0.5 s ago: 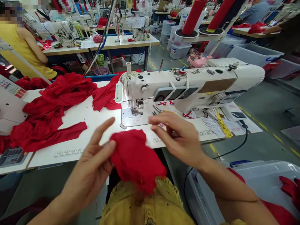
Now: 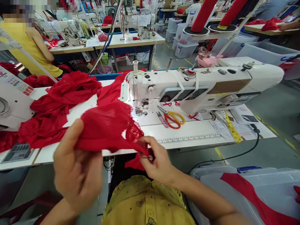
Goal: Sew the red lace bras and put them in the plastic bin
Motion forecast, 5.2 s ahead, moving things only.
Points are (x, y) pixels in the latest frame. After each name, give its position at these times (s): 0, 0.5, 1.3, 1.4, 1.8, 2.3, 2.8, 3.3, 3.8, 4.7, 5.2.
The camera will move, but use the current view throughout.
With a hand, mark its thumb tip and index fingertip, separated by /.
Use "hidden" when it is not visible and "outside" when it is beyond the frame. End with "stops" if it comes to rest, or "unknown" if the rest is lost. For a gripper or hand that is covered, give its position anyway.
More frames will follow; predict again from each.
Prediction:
red lace bra: (115, 130) (135, 117) (138, 129) (137, 131) (139, 128) (139, 127) (137, 128) stops
right hand: (143, 153)/(137, 142) (177, 118)/(171, 114) (156, 134)/(149, 134) (154, 133)/(149, 133) (153, 130)/(148, 124) (188, 124)/(186, 119) (140, 132)/(138, 120) (143, 128)/(136, 123) (143, 127)/(140, 127) (146, 132)/(139, 124) (147, 130)/(140, 128)

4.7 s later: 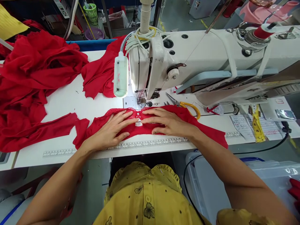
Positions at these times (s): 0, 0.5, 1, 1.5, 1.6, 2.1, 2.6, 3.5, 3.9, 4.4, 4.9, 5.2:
left hand: (129, 133)/(137, 119) (126, 135)/(136, 126) (126, 137)/(134, 126) (127, 135)/(135, 127) (129, 133)/(136, 128) (131, 131)/(135, 125) (130, 133)/(134, 125) (129, 137)/(133, 123) (128, 137)/(134, 123) (128, 134)/(133, 124) (133, 130)/(136, 121) (137, 133)/(140, 130)
right hand: (151, 132)/(141, 123) (152, 130)/(143, 127) (153, 132)/(142, 123) (155, 126)/(147, 123) (158, 121)/(149, 122) (147, 129)/(141, 126) (151, 132)/(142, 126) (152, 131)/(141, 124) (153, 131)/(142, 124) (151, 133)/(142, 124) (150, 123)/(144, 121) (159, 108)/(157, 106)

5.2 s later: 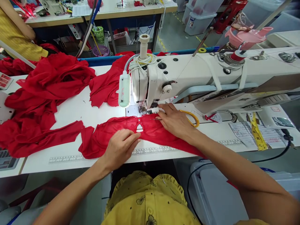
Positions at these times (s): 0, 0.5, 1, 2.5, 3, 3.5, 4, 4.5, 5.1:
red lace bra: (140, 130) (147, 187) (135, 141) (139, 129) stops
left hand: (139, 140)/(141, 137) (161, 191)/(150, 200) unknown
right hand: (159, 117)/(157, 115) (162, 211)/(142, 187) (189, 136)/(189, 129) (141, 134)/(141, 121) stops

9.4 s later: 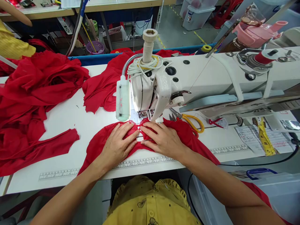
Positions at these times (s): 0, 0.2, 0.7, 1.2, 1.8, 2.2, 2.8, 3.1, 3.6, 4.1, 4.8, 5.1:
right hand: (142, 142)/(141, 127) (142, 141)/(142, 127) (142, 141)/(142, 127) (143, 142)/(141, 128) (146, 135)/(141, 128) (144, 139)/(142, 126) (145, 141)/(143, 126) (144, 140)/(142, 125) (143, 139)/(140, 124) (144, 143)/(141, 126) stops

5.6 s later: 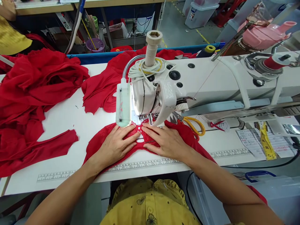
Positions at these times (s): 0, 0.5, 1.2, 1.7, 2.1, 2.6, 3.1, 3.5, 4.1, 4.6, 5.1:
left hand: (133, 143)/(139, 135) (136, 146)/(137, 128) stops

